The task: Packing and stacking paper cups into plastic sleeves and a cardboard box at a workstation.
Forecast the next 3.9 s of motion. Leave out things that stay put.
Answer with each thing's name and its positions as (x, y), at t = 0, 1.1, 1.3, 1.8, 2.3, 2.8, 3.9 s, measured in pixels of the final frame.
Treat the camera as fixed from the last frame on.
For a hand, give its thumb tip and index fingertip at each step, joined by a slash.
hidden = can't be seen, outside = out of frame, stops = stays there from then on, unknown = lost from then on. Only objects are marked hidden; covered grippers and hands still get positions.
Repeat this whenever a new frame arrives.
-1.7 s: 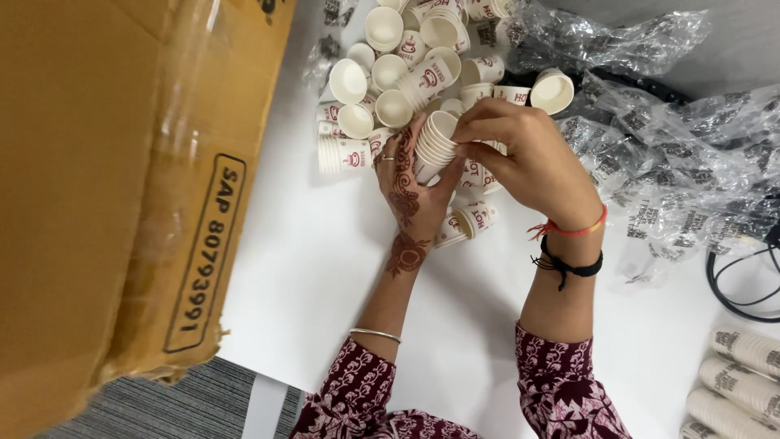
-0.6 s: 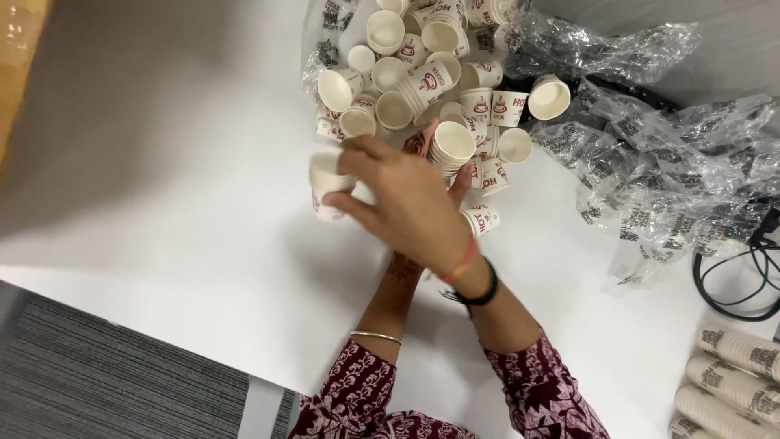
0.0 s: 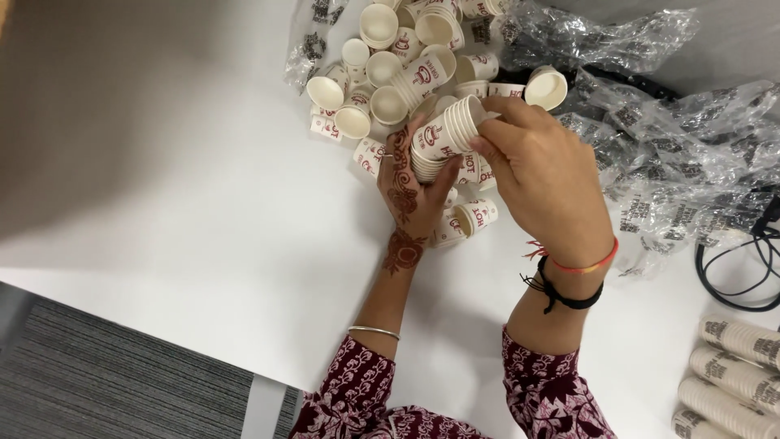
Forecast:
tall stack of paper cups: (429, 162) (465, 153) (466, 142) (454, 146) (458, 145) (466, 143) (469, 134)
short stack of paper cups: (424, 73) (424, 73) (428, 69) (510, 90) (467, 123) hidden hidden
left hand: (462, 153)/(422, 112) (486, 158)/(451, 115) (487, 151)/(454, 110) (475, 155)/(437, 116) (480, 161)/(445, 113) (483, 164)/(446, 115) (478, 161)/(447, 122)
right hand: (478, 133)/(483, 133) (420, 77)/(395, 52) (426, 97)/(404, 64) (531, 98)/(528, 73) (488, 148)/(482, 141) (461, 51)/(445, 27) (548, 108)/(559, 86)

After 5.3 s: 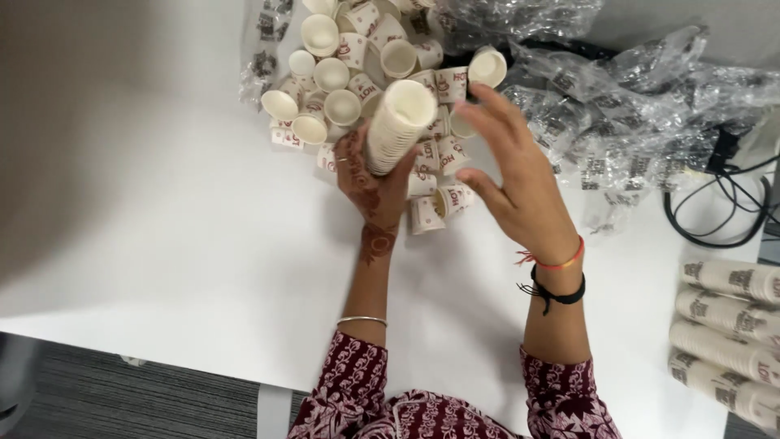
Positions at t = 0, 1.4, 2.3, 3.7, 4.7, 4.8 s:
tall stack of paper cups: (397, 124) (480, 241) (480, 241) (433, 234) (523, 262) (519, 264)
clear printed plastic sleeve: hidden (608, 142) (523, 183) (428, 188) (437, 183) (441, 185)
left hand: (422, 148)/(367, 122) (467, 217)/(439, 183) (458, 226)/(459, 211) (416, 210)/(424, 180) (456, 245)/(473, 194) (462, 252)/(481, 203)
right hand: (448, 172)/(447, 121) (606, 180)/(643, 174) (608, 172)/(621, 163) (420, 269)/(441, 207) (564, 268)/(521, 236) (542, 265)/(512, 237)

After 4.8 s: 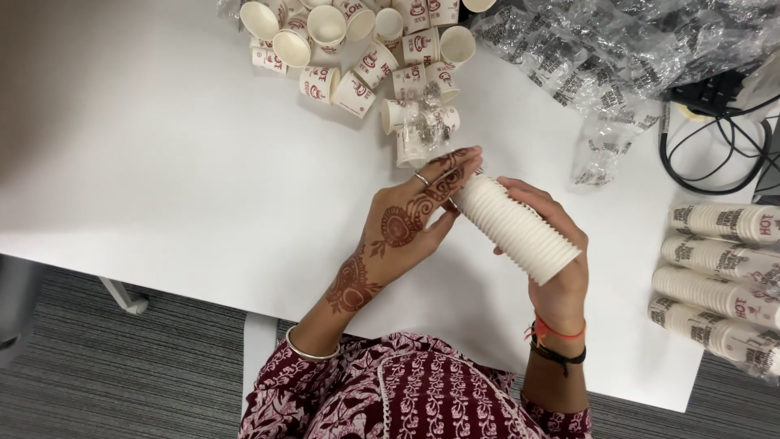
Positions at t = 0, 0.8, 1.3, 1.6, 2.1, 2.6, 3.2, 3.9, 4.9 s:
tall stack of paper cups: (518, 228) (500, 196) (486, 238) (474, 221) (467, 204) (461, 201) (471, 209) (471, 221) (466, 225)
clear printed plastic sleeve: (433, 132) (517, 218) (504, 234) (482, 219) (474, 214) (467, 206) (474, 213) (471, 222) (465, 226)
single paper cup: hidden (471, 143) (542, 118) stops
left hand: (455, 210)/(479, 153) (506, 300)/(546, 302) (521, 264)/(539, 246) (470, 215)/(478, 199) (476, 229)/(473, 225) (468, 222)/(468, 195) (461, 236)/(466, 212) (457, 243)/(461, 222) (453, 243)/(459, 235)
right hand: (545, 226)/(513, 193) (523, 211)/(548, 174) (503, 231)/(509, 206) (468, 238)/(481, 202) (478, 226)/(479, 218) (486, 209)/(483, 219) (489, 213)/(494, 210) (468, 245)/(471, 245) (470, 251)/(469, 243)

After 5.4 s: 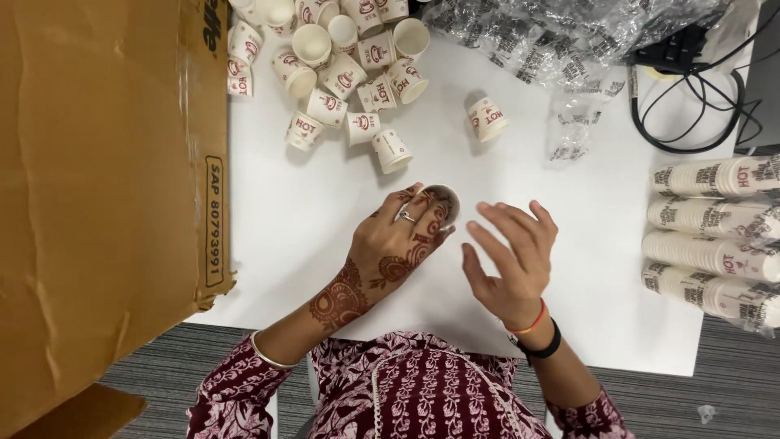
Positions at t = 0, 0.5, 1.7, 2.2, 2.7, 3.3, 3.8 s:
tall stack of paper cups: (436, 207) (461, 208) (641, 323) (738, 331) (701, 320) stops
clear printed plastic sleeve: (436, 207) (461, 208) (641, 323) (738, 331) (701, 320) stops
left hand: (442, 225)/(437, 200) (451, 228)/(444, 200) (461, 254)/(465, 242) (467, 250)/(470, 245) (457, 252)/(462, 247) (356, 240)/(333, 205) (77, 354)/outside
right hand: (468, 239)/(470, 223) (445, 244)/(469, 199) (571, 314)/(610, 310) (655, 312)/(701, 321) (589, 305)/(627, 310) (412, 134)/(442, 77) (372, 117)/(386, 76)

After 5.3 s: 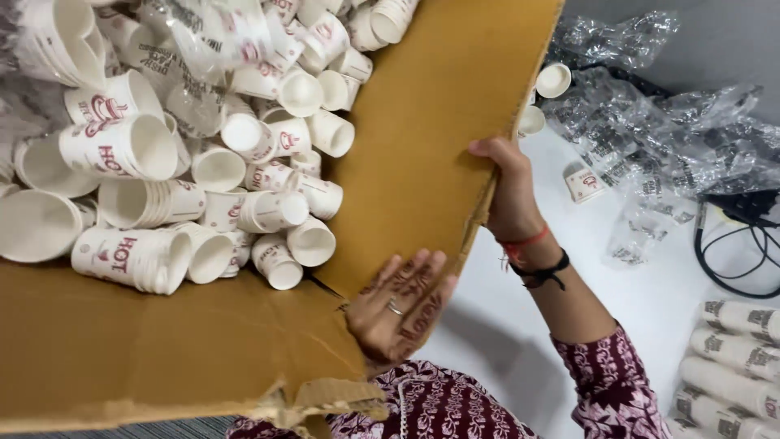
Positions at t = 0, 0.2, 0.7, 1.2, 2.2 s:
cardboard box of cups: (262, 207) (225, 183) (185, 188) (169, 189) (243, 200)
crumpled clear plastic wrapper: (189, 67) (189, 67) (189, 67) (279, 180) hidden
left hand: (438, 297)/(445, 268) (385, 267)/(390, 227) (337, 253)/(345, 213) (334, 279)/(323, 232) (332, 247)/(341, 218)
right hand: (482, 147)/(468, 139) (427, 124)/(418, 115) (382, 118)/(443, 52) (317, 192)/(270, 98) outside

